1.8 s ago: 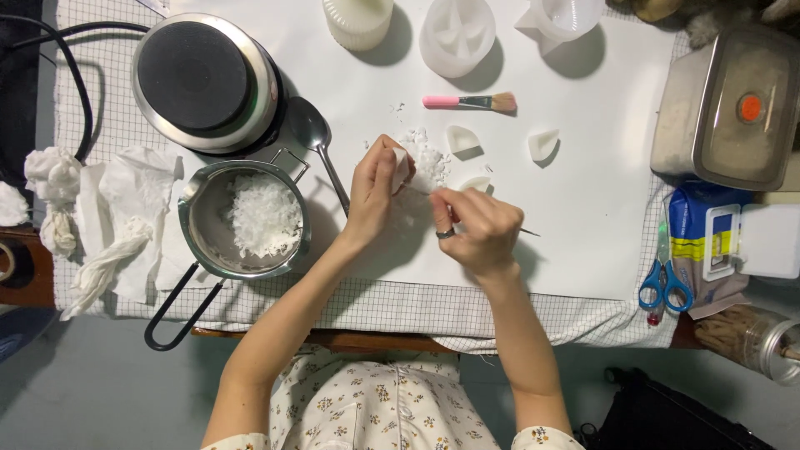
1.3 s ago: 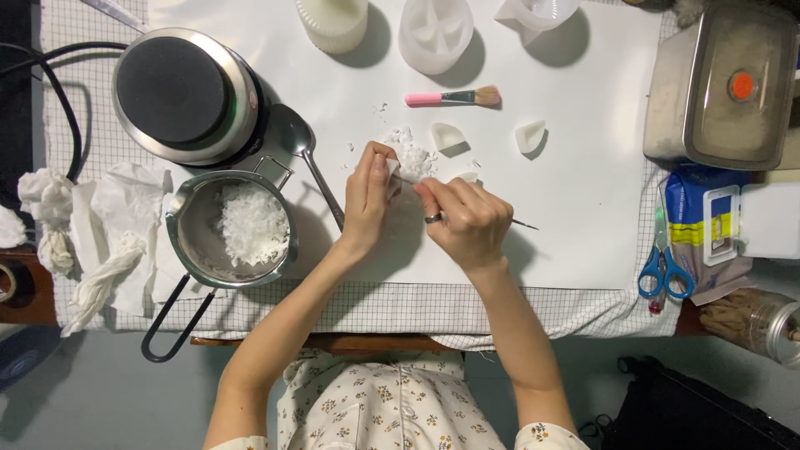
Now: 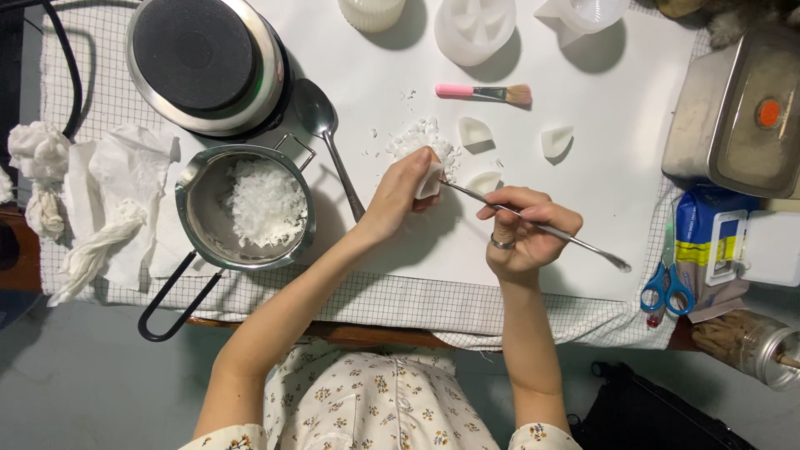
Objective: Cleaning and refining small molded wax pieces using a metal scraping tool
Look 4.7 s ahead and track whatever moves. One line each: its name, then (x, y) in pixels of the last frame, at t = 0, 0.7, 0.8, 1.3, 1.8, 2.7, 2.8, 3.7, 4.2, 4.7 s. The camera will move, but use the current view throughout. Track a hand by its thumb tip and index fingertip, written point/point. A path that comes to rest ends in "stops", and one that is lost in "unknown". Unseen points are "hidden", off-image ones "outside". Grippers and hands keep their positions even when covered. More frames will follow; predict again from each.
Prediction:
thin metal scraping tool: (535, 224) (507, 238) (513, 230) (533, 225) (521, 224) stops
left hand: (425, 150)/(446, 180) (417, 151)/(444, 178) (417, 150)/(441, 179) (430, 160)/(445, 193) (418, 155)/(439, 184) (425, 159)/(440, 194) (422, 160)/(439, 191) (420, 157)/(432, 195) (418, 155)/(439, 196) (420, 157)/(439, 194)
right hand: (505, 217)/(530, 216) (479, 232)/(498, 235) (462, 211)/(473, 211) (468, 189)/(461, 187) (451, 192)/(444, 200) (461, 195)/(452, 194) (460, 195)/(451, 198) (461, 205)/(450, 200) (460, 198)/(448, 200) (460, 197)/(447, 198)

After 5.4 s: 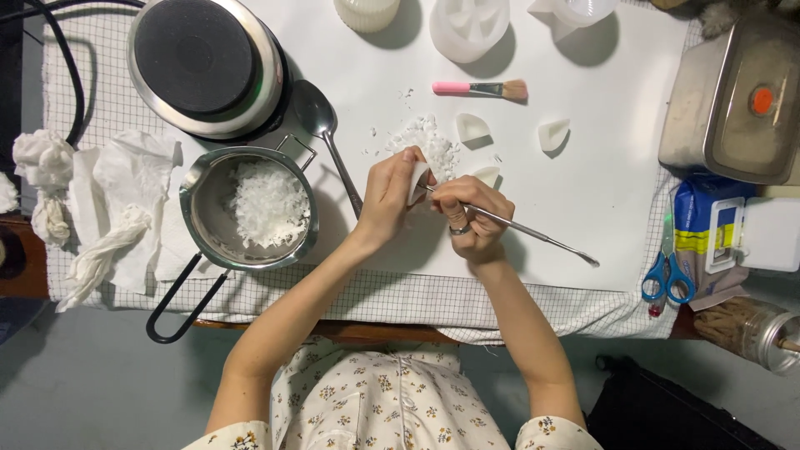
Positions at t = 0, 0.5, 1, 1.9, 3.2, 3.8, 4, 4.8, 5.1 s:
small white molded wax piece: (418, 181) (428, 176) (423, 180) (420, 179) (412, 188) (399, 185) (409, 169) (421, 178) (425, 183)
thin metal scraping tool: (510, 224) (520, 200) (517, 211) (512, 208) (541, 195) (520, 226) (495, 242) (502, 224) (511, 220)
left hand: (410, 150)/(435, 185) (418, 156)/(445, 176) (411, 157)/(437, 179) (404, 157)/(433, 172) (456, 176)/(456, 174) (399, 147)/(429, 160) (404, 140)/(427, 158) (418, 150)/(440, 176) (424, 156)/(443, 183)
right hand: (443, 194)/(434, 199) (460, 187)/(440, 200) (456, 184)/(437, 197) (452, 191)/(434, 205) (518, 173)/(480, 182) (481, 200)/(459, 199) (448, 212)/(437, 206) (444, 196)/(435, 197) (452, 191)/(442, 191)

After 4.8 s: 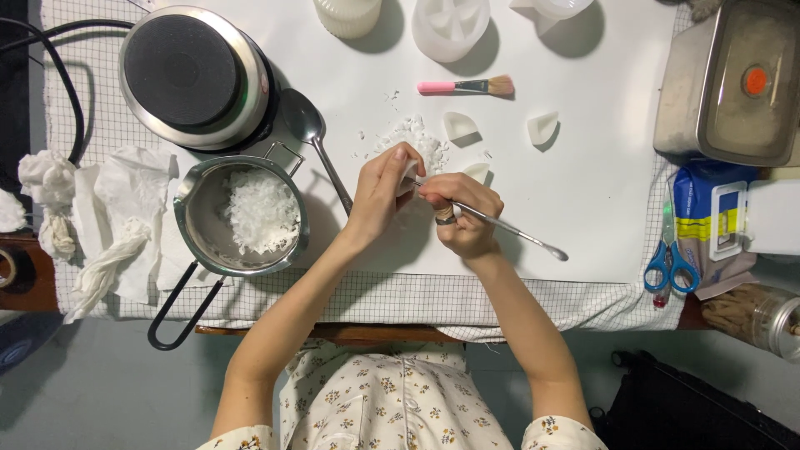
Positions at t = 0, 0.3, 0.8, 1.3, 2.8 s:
thin metal scraping tool: (488, 217) (496, 213) (493, 213) (492, 215) (513, 210)
left hand: (402, 149)/(427, 174) (409, 155)/(430, 181) (403, 152)/(423, 182) (397, 152)/(416, 181) (423, 168)/(436, 166)
right hand: (428, 192)/(421, 194) (435, 188)/(427, 188) (427, 193)/(422, 196) (426, 202)/(421, 205) (448, 191)/(438, 189)

